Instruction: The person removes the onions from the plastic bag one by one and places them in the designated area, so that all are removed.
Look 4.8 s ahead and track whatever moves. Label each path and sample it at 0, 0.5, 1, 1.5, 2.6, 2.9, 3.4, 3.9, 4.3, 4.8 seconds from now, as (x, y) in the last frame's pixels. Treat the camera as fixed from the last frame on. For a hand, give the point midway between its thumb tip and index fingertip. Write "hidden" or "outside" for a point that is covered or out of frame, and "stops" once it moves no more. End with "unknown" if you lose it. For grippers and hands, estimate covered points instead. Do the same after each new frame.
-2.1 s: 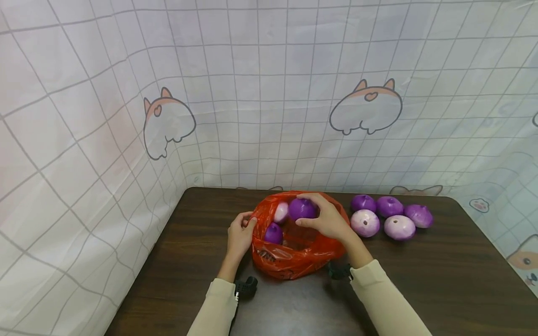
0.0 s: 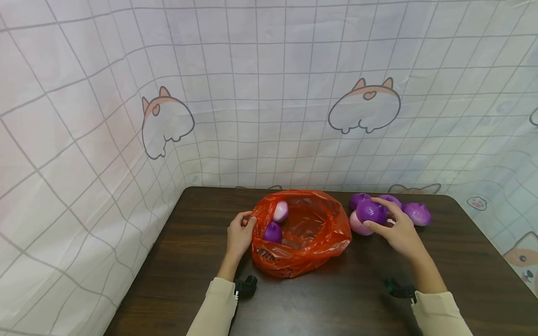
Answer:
purple onion: (371, 213) (397, 221) (416, 225) (429, 229) (429, 234) stops
right hand: (365, 208) (390, 215) (407, 218) (420, 221) (420, 225) (419, 225) (420, 225) (425, 222) (411, 209) (353, 208)

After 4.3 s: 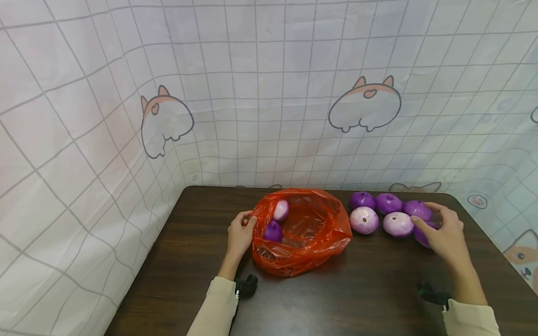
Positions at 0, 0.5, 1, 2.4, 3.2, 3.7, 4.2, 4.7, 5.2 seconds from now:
purple onion: (272, 232) (272, 232) (272, 232) (272, 232) (276, 231) (280, 227) (285, 221) (290, 218) (303, 212)
right hand: (411, 208) (353, 206) (301, 213) (271, 227) (275, 227) (280, 223) (284, 219) (289, 215) (302, 210)

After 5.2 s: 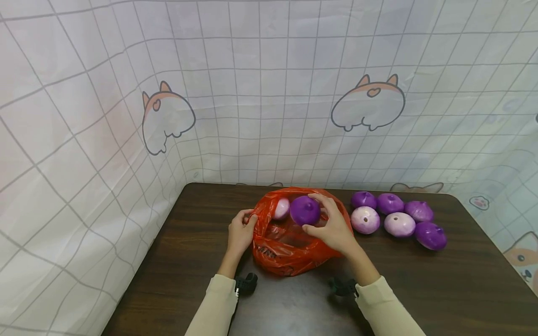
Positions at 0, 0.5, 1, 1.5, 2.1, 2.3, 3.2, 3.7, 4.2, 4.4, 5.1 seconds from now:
purple onion: (304, 211) (331, 208) (363, 214) (376, 230) (375, 243) stops
right hand: (303, 209) (329, 206) (360, 212) (372, 227) (371, 240) (371, 240) (378, 229) (352, 208) (305, 208) (293, 208) (280, 205)

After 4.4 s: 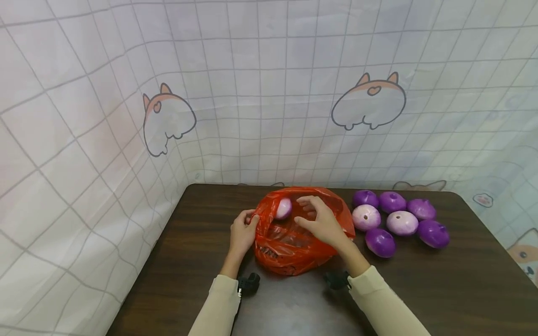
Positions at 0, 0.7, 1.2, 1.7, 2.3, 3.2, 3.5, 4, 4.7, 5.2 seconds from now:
pale purple and white onion: (283, 208) (283, 208) (284, 208) (284, 210) (285, 212) (293, 211) (295, 211) (313, 211) (361, 222) (399, 232)
right hand: (294, 208) (281, 205) (279, 207) (280, 208) (283, 209) (295, 209) (297, 209) (314, 209) (361, 220) (397, 231)

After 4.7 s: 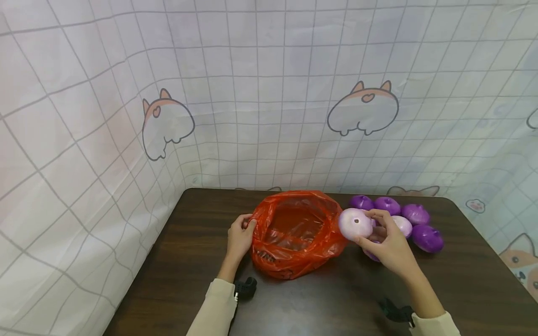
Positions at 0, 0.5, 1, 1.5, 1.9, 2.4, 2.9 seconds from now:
pale purple and white onion: (356, 225) (393, 235) (403, 240) (404, 247) stops
right hand: (356, 224) (391, 234) (400, 238) (402, 243) stops

